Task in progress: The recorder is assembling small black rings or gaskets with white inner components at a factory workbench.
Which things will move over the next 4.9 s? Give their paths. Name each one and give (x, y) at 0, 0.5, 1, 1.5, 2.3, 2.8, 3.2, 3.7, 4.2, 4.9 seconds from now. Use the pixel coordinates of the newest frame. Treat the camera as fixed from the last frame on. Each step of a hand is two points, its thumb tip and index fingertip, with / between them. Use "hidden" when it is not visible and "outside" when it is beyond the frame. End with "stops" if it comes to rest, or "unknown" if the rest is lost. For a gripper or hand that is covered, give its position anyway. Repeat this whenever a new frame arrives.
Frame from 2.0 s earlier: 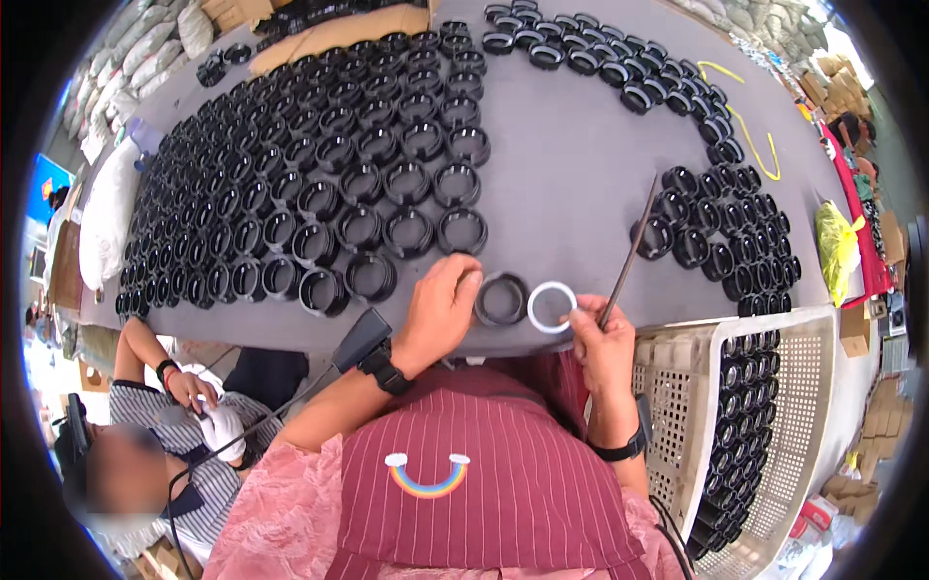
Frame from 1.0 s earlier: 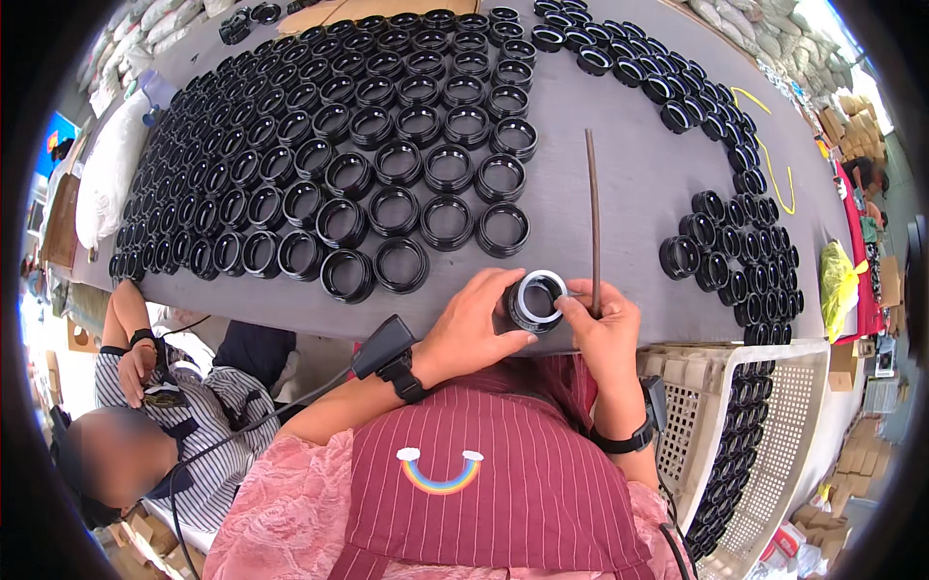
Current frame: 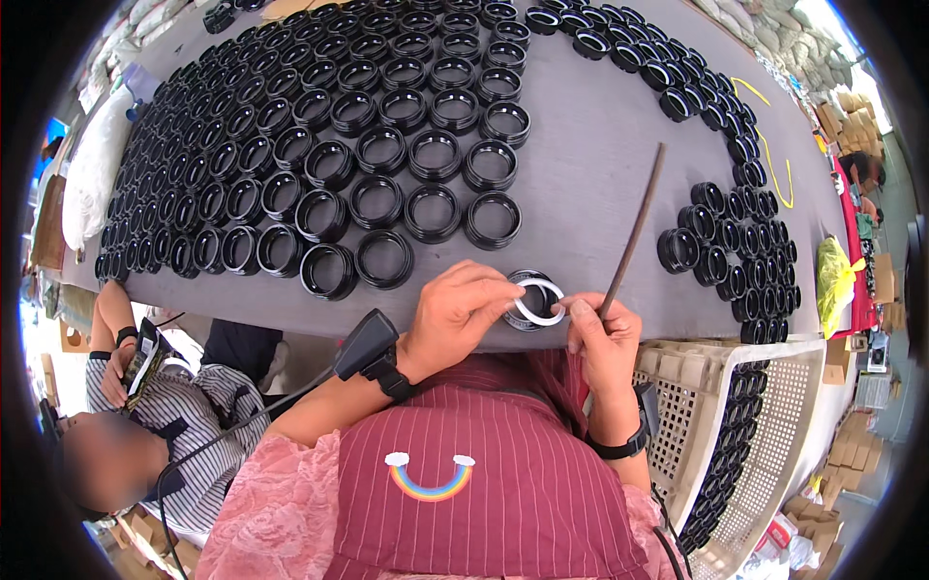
long thin metal rod: (633, 235) (599, 226) (497, 250) (653, 310) hidden hidden hidden hidden hidden hidden
white gasket ring: (539, 300) (527, 298) (521, 300) (521, 297) hidden hidden hidden hidden (548, 281) (550, 282)
black plastic ring: (528, 299) (524, 300) (519, 302) (521, 297) (551, 284) stops
left hand: (506, 301)/(516, 291) (514, 337)/(512, 261) (512, 333)/(512, 257) (514, 335)/(512, 272) (568, 324)/(557, 257) (570, 323)/(552, 254) (569, 321)/(554, 253) (562, 322)/(549, 258) stops
right hand: (567, 305)/(561, 304) (553, 303)/(552, 296) (550, 307)/(553, 300) (563, 296)/(554, 296) (639, 269)/(620, 268) (633, 276)/(630, 262) (611, 277)/(626, 259) (599, 276)/(615, 256) (601, 279)/(618, 260) (602, 282)/(612, 272)

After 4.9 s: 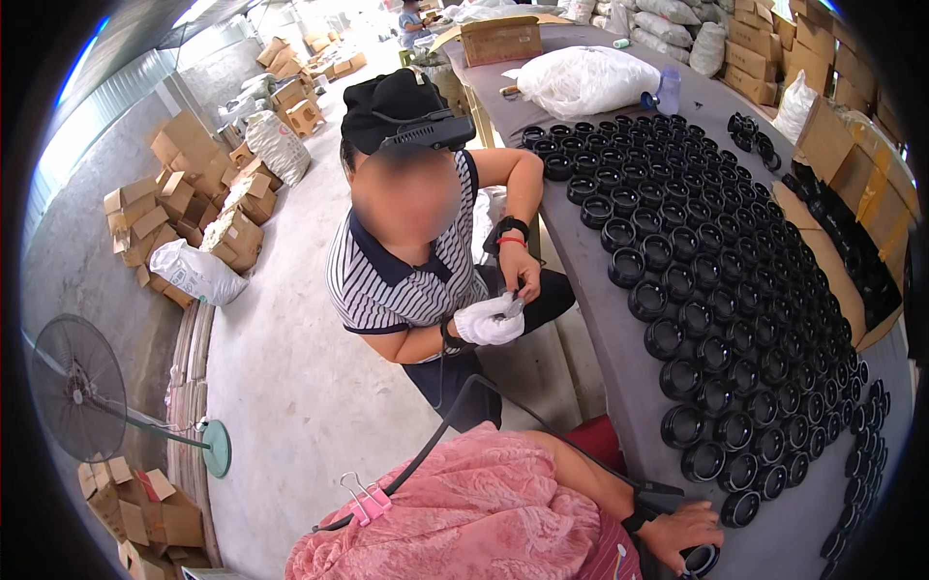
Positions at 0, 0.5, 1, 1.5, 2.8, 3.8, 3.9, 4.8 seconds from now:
black plastic ring: (700, 558) (699, 559) (695, 559) (693, 559) (682, 556) (664, 552) (665, 552) (669, 534)
left hand: outside/(713, 547) (668, 576)/(709, 546) (668, 574)/(709, 546) (666, 575)/(708, 545) (667, 573)/(703, 547) (666, 560)/(682, 550) (666, 560)/(682, 550) (663, 566)/(713, 543)
right hand: outside outside outside outside outside (700, 578)/outside (702, 578)/outside outside

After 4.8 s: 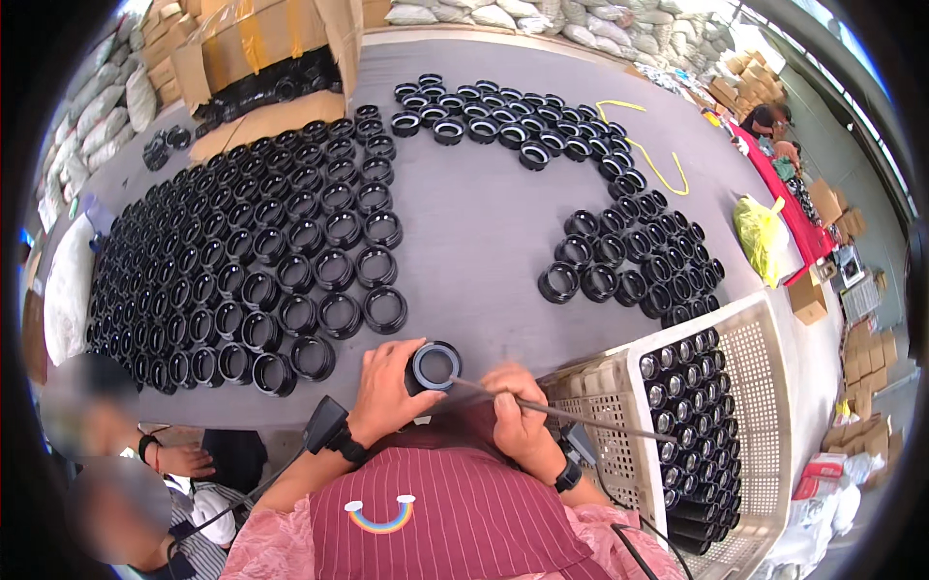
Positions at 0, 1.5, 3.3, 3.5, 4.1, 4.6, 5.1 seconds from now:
long thin metal rod: (563, 412) (559, 388) (559, 393) (563, 391) (574, 365) (618, 391) (577, 368)
black plastic ring: (434, 367) (605, 283) stops
black ring with white insert: hidden hidden hidden (608, 157) (446, 263) (445, 268) (446, 374)
black ring with white insert: hidden hidden (624, 184) (632, 166) (484, 275) (492, 271) (492, 271)
left hand: (439, 397)/(424, 342) (598, 311)/(615, 263) (609, 172)/(618, 182) (617, 156)/(626, 163) (447, 269)/(473, 274) (468, 280)/(446, 238) (464, 397)/(448, 341)
right hand: (497, 394)/(492, 392) (517, 415)/(511, 407) (529, 390)/(520, 390) (527, 394)/(518, 394) (529, 401)/(518, 398) (558, 398)/(538, 381) (530, 354)/(520, 353)

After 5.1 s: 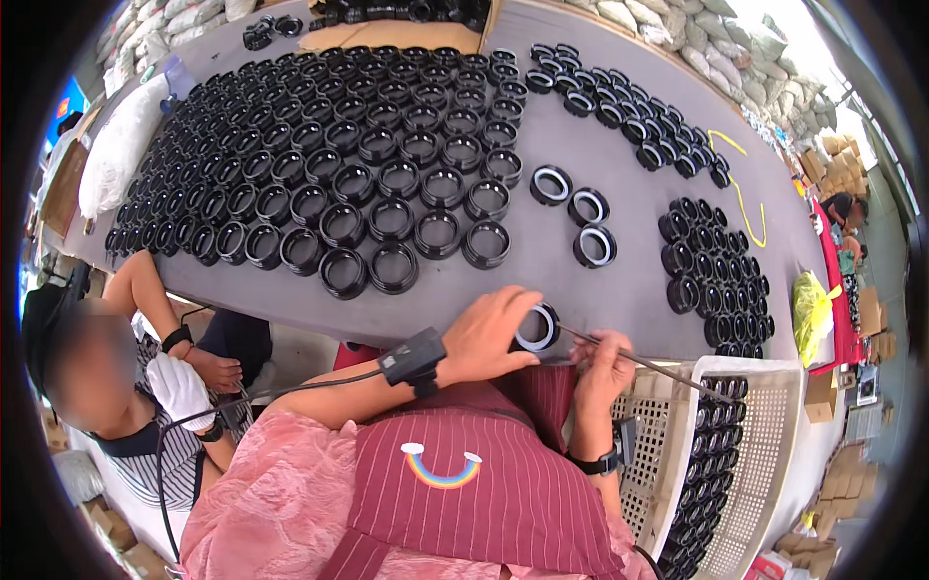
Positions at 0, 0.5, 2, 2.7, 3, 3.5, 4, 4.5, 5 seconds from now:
long thin metal rod: (646, 364) (623, 371) hidden (634, 360) (644, 396) (686, 383) (649, 404) (640, 411) (617, 364)
black ring with white insert: (534, 328) (539, 316) (646, 283) (646, 283) (646, 283) (646, 283) (645, 286) (649, 262) (649, 262)
black ring with white insert: (594, 246) (594, 246) (594, 246) (594, 249) (559, 282) (547, 327) (547, 327) (535, 327) (526, 328)
left hand: (532, 358)/(538, 297) (517, 358)/(516, 336) (531, 314)/(537, 283) (579, 273)/(587, 256) (545, 304)/(548, 284) (627, 327)/(649, 282) (663, 270)/(657, 261) (601, 317)/(605, 289) (503, 351)/(506, 332)
right hand: (608, 336)/(597, 333) (550, 346)/(548, 350) (568, 403)/(561, 399) (593, 395)/(580, 397) (629, 382)/(618, 377) (618, 375)/(602, 380) (587, 407)/(579, 414) (605, 383)/(598, 377) (559, 344)/(555, 344)

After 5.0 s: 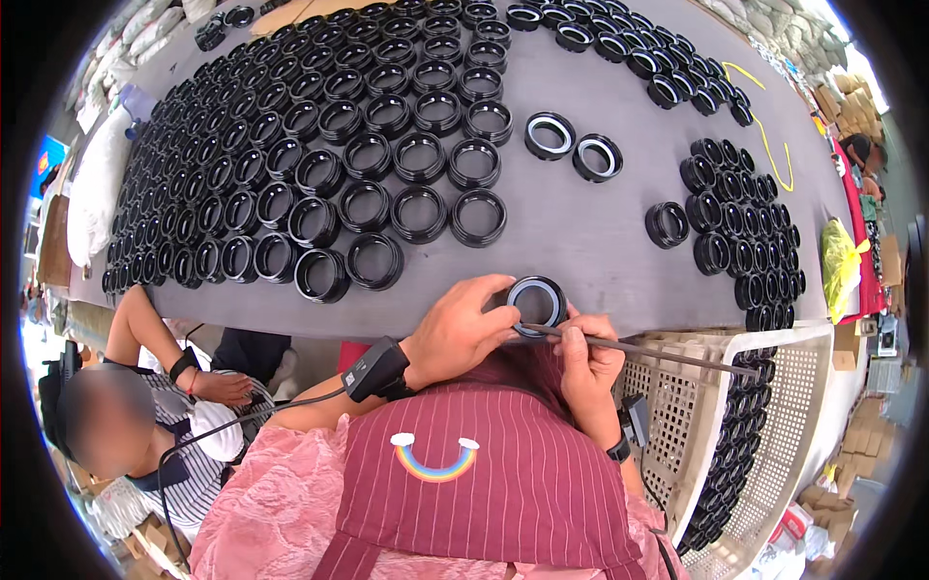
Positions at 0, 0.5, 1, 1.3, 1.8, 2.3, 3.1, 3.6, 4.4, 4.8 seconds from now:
long thin metal rod: (639, 349) (646, 362) (702, 352) (592, 331) (595, 287) (680, 343) (658, 357) (618, 366) (559, 324) (570, 313)
black ring with white insert: (534, 307) (539, 311) (564, 313) (574, 275) (650, 229) stops
black ring with white insert: (597, 157) (597, 157) (597, 157) (597, 157) (582, 231) (560, 313) (534, 318) (532, 314) (592, 229) (562, 182)
left hand: (510, 336)/(511, 316) (514, 333)/(514, 319) (545, 307)/(537, 299) (549, 259)/(544, 245) (600, 177)/(595, 150) (548, 325)/(567, 299) (508, 346)/(514, 328) (507, 342)/(506, 327) (537, 252)/(533, 227) (567, 219)/(579, 184)
right hand: (572, 329)/(567, 328) (570, 306)/(571, 308) (640, 345)/(621, 354) (584, 390)/(581, 399) (619, 338)/(606, 361) (661, 319)/(654, 327) (557, 340)/(559, 342) (538, 322)/(538, 325) (561, 392)/(571, 405) (569, 382)/(579, 397)

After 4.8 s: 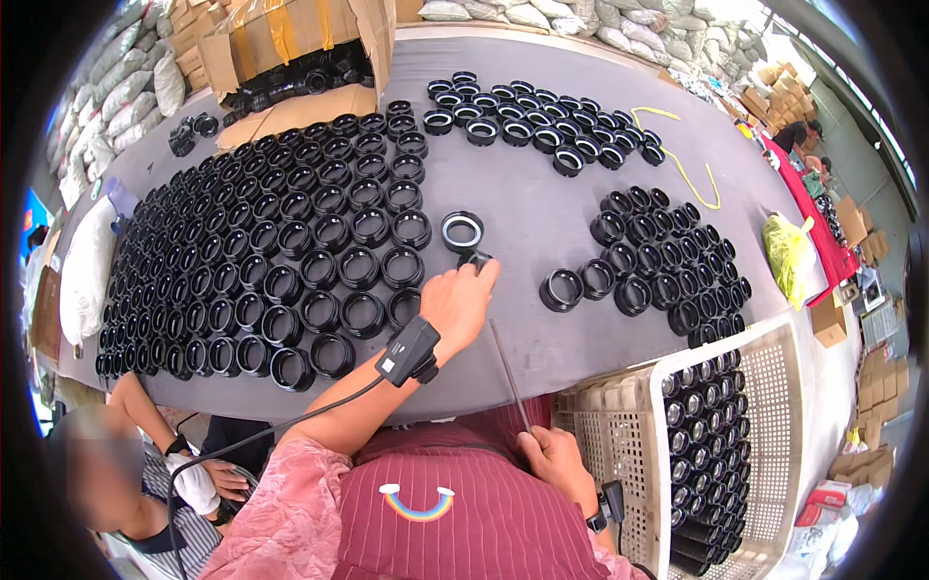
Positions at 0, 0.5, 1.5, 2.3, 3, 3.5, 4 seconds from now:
long thin metal rod: (509, 377) (532, 370) hidden (574, 388) (581, 379) (552, 383) (565, 354)
black ring with white insert: (476, 267) (515, 284) (578, 301) stops
black ring with white insert: (462, 231) (462, 231) hidden (467, 374) (466, 370) (466, 368) (506, 331)
left hand: (487, 297)/(491, 266) (502, 291)/(505, 267) (514, 275)/(509, 273) (456, 404)/(462, 386) (449, 395)/(455, 386) (453, 393)/(455, 383) (491, 321)/(482, 323)
right hand: (519, 436)/(534, 448) (534, 431)/(545, 445) (574, 321)/(584, 331) (516, 375)/(511, 382) (496, 379)/(497, 384) (470, 371)/(473, 374) (550, 411)/(547, 412)

